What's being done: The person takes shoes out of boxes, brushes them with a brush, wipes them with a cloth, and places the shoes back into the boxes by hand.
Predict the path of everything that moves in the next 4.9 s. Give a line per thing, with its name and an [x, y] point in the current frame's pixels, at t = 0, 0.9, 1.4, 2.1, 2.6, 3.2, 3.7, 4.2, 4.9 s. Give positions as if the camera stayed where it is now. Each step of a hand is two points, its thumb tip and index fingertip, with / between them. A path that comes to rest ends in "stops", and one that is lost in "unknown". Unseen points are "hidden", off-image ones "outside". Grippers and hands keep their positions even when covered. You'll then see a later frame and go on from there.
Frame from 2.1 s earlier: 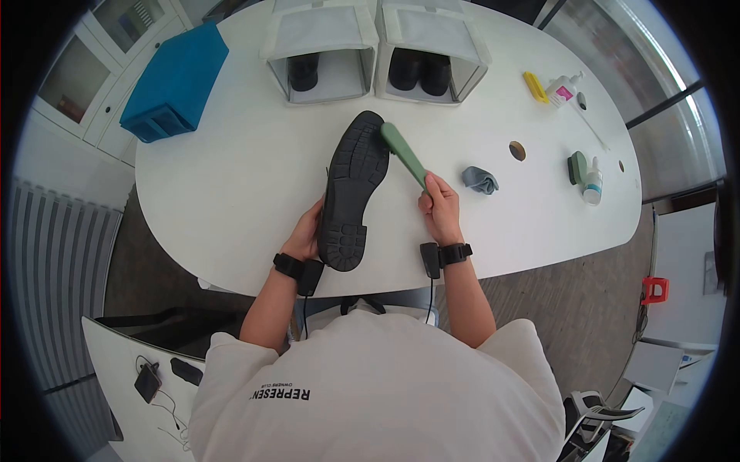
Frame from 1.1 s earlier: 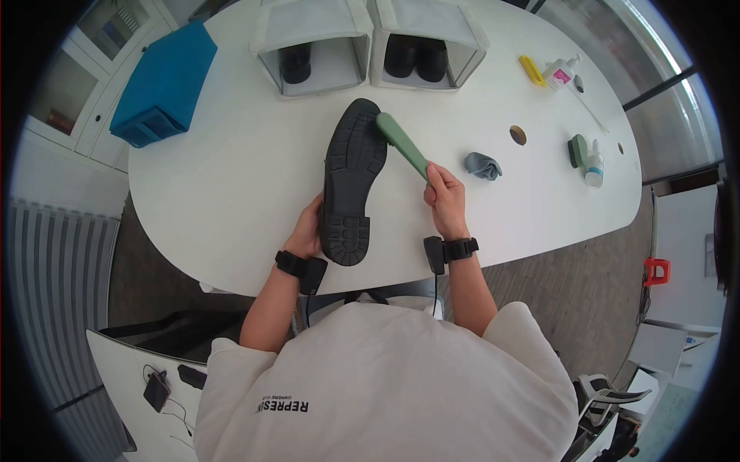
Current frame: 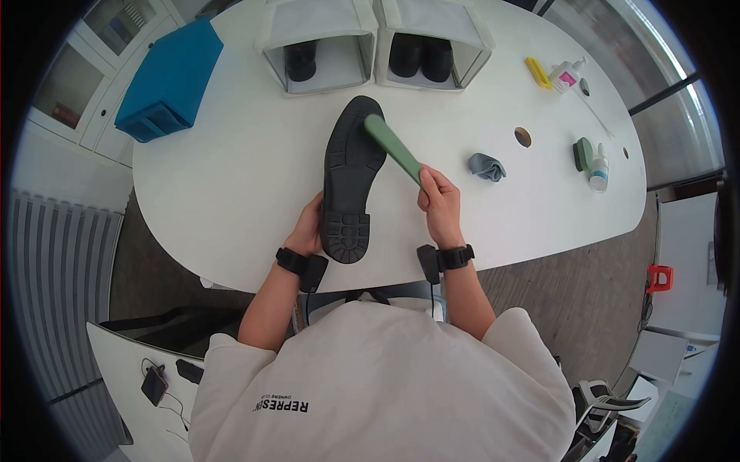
black leather dress shoe: [349, 179] [349, 179] [348, 178] [342, 177] [342, 178] [342, 177] [343, 178] [344, 177] [335, 174]
green long-handled shoe brush: [395, 148] [386, 179] [390, 155] [383, 157] [377, 166] [377, 184] [368, 167] [379, 199] [369, 196]
left hand: [328, 192]/[350, 193] [326, 191]/[348, 192] [325, 191]/[346, 191] [323, 190]/[348, 193] [324, 190]/[346, 193] [324, 191]/[346, 192] [326, 191]/[347, 192] [325, 192]/[345, 192] [315, 187]/[337, 183]
right hand: [421, 174]/[412, 169] [417, 196]/[410, 189] [417, 182]/[409, 176] [414, 183]/[406, 177] [408, 192]/[403, 186] [412, 195]/[407, 190] [399, 190]/[393, 185] [413, 202]/[408, 198] [405, 191]/[394, 195]

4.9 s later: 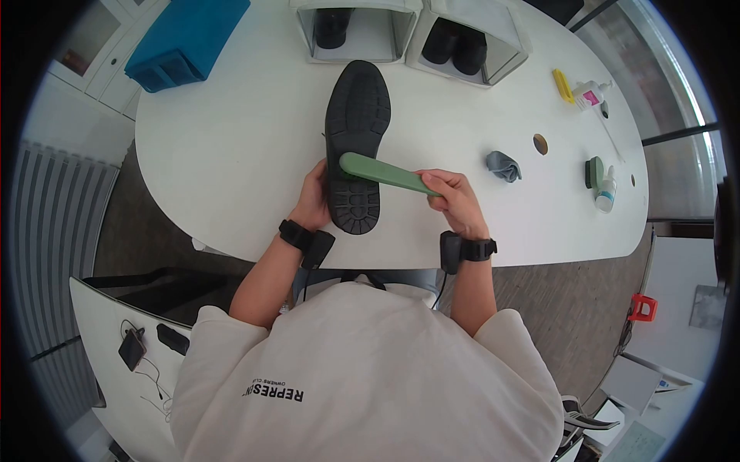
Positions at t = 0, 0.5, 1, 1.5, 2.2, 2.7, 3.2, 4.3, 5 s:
green long-handled shoe brush: [387, 174] [405, 178] [402, 176] [412, 180] [382, 224] [384, 210] [399, 186] [397, 197] [378, 172]
right hand: [426, 176]/[413, 178] [439, 171]/[432, 182] [432, 166]/[430, 185] [438, 173]/[441, 194] [416, 196]/[419, 206] [417, 201]/[419, 211] [434, 191]/[435, 211] [432, 198]/[433, 220] [414, 183]/[420, 204]

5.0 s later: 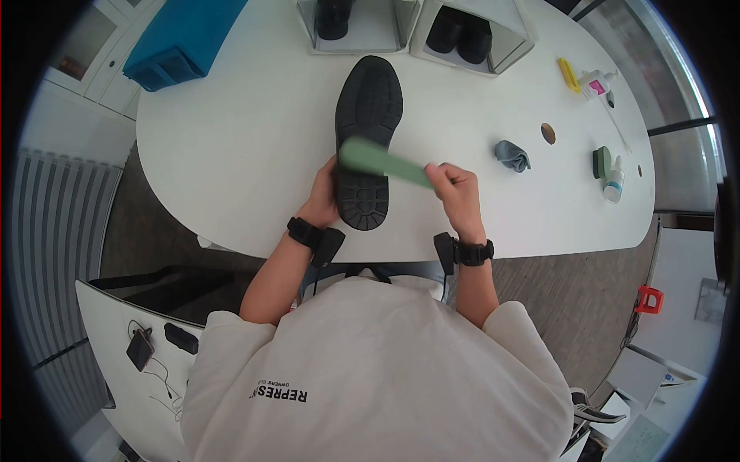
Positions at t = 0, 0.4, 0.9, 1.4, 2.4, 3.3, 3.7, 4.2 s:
green long-handled shoe brush: [386, 163] [393, 149] [404, 142] [404, 101] [405, 96] [412, 95] [412, 90] [413, 83]
right hand: [423, 174]/[429, 195] [430, 152]/[430, 174] [442, 144]/[442, 168] [435, 104]/[443, 128] [435, 96]/[438, 118] [442, 104]/[423, 104] [440, 103]/[423, 101] [441, 98]/[426, 92]

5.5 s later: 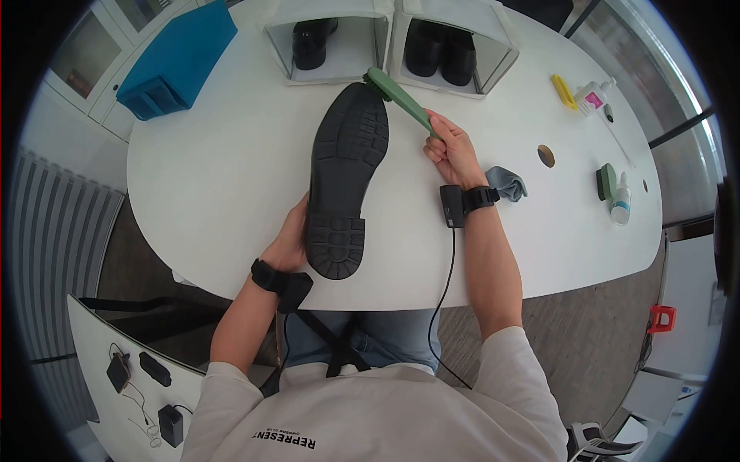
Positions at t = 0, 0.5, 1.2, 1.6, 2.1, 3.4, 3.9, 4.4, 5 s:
black leather dress shoe: [343, 179] [353, 185] [341, 180] [329, 139] [332, 179] [323, 162] stops
green long-handled shoe brush: [401, 99] [392, 103] [408, 116] [427, 93] [417, 128] [386, 191] [393, 191] [391, 206] [394, 202]
left hand: [314, 191]/[344, 196] [322, 187]/[349, 191] [318, 189]/[348, 197] [272, 157]/[311, 155] [303, 163]/[287, 136] [307, 154]/[298, 124] [301, 157]/[291, 135] [309, 156]/[301, 133] [296, 146]/[290, 139]
right hand: [433, 120]/[419, 114] [430, 119]/[417, 111] [443, 125]/[426, 122] [455, 115]/[438, 108] [446, 131]/[437, 146] [421, 172]/[419, 169] [423, 173]/[422, 173] [418, 180]/[417, 180] [421, 183]/[422, 183]

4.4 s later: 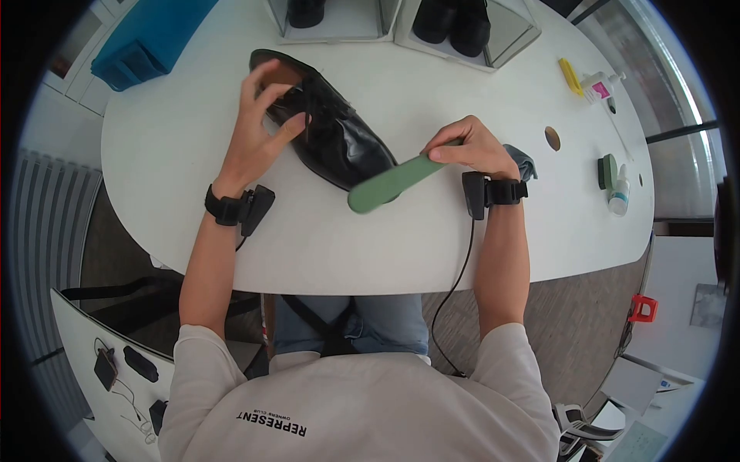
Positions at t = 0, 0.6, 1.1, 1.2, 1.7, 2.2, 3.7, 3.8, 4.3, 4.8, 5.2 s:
black leather dress shoe: [326, 126] [324, 131] [327, 132] [326, 132] [323, 146] [311, 149] [301, 148] [302, 150] [301, 150] [308, 156] [321, 165]
green long-handled shoe brush: [397, 180] [399, 175] [380, 140] [380, 146] [375, 148] [378, 172] [347, 215] [353, 220] [370, 104] [354, 116] [356, 125]
left hand: [306, 119]/[296, 93] [291, 108]/[282, 100] [292, 106]/[285, 97] [298, 110]/[287, 99] [283, 122]/[288, 100] [256, 128]/[280, 85] [258, 83]/[288, 94] [261, 85]/[288, 99] [267, 84]/[290, 102] [271, 91]/[296, 110] [282, 98]/[312, 117]
right hand: [430, 153]/[427, 152] [432, 157]/[430, 155] [422, 130]/[419, 133] [423, 133]/[418, 134] [415, 140]/[411, 140] [413, 150]/[407, 149] [374, 188]/[370, 182] [378, 191]/[372, 183] [409, 113]/[402, 114] [396, 122]/[389, 125] [402, 126]/[394, 129]

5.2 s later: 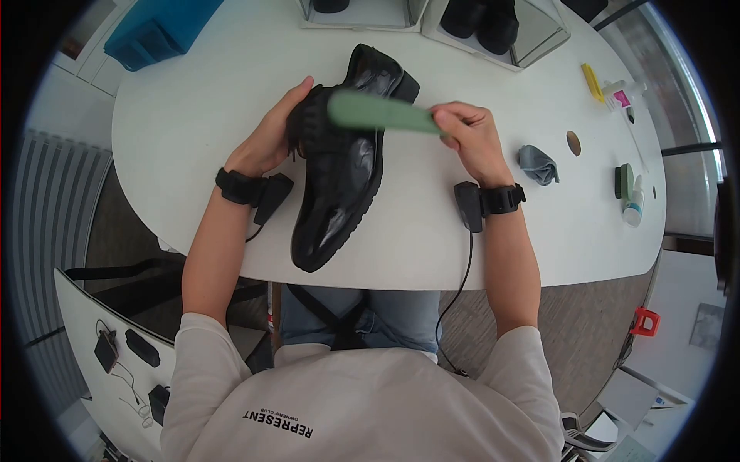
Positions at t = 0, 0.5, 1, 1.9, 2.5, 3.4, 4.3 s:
black leather dress shoe: [345, 152] [340, 151] [340, 151] [363, 158] [358, 156] [362, 155] [391, 172]
green long-handled shoe brush: [383, 113] [426, 83] [421, 112] [430, 76] [435, 80] [436, 67] [475, 89]
left hand: [308, 80]/[337, 102] [309, 82]/[329, 104] [308, 78]/[332, 101] [333, 126]/[344, 99] [325, 116]/[338, 94] [323, 124]/[354, 85] [354, 168]/[385, 116]
right hand: [430, 118]/[422, 121] [459, 101]/[451, 105] [459, 106]/[453, 114] [469, 96]/[448, 87] [474, 99]/[453, 92] [476, 97]/[456, 83] [528, 105]/[505, 101]

